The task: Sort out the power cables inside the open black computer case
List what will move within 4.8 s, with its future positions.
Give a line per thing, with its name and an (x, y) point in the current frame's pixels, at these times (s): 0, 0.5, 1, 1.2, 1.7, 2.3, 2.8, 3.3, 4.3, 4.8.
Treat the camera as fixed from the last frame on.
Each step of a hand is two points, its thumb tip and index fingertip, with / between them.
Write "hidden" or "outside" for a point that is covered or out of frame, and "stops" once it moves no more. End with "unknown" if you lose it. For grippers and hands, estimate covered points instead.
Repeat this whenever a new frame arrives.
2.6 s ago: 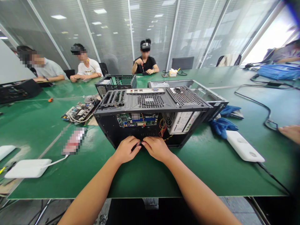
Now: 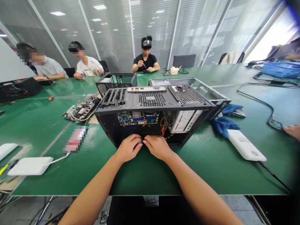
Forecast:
right hand: (144, 141)/(146, 143) (145, 140)/(147, 141) (145, 140)/(147, 142) (145, 139)/(147, 141) (144, 138)/(145, 140) (143, 138)/(145, 139) (144, 139)/(146, 141) (145, 139)/(145, 141) (146, 138)/(143, 136) (145, 138)/(144, 138)

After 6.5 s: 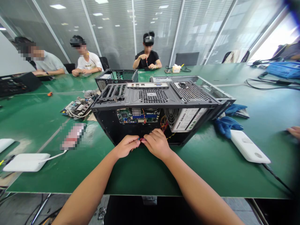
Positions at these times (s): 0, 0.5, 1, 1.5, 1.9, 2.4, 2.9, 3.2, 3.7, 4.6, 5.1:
left hand: (141, 141)/(136, 148) (141, 141)/(134, 147) (141, 142)/(139, 143) (140, 141)/(142, 140) (141, 141)/(141, 139) (140, 141)/(140, 140) (140, 139)/(141, 142) (141, 141)/(141, 140) stops

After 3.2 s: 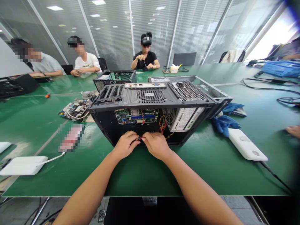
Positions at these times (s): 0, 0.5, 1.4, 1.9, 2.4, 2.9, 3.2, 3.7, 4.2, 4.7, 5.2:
left hand: (140, 141)/(140, 140) (139, 140)/(141, 140) (138, 141)/(140, 139) (138, 140)/(139, 139) (138, 140)/(139, 137) (138, 138)/(139, 140) (137, 139)/(137, 137) (139, 141)/(140, 140) (139, 140)/(139, 144) (139, 142)/(139, 150) (140, 143)/(139, 148)

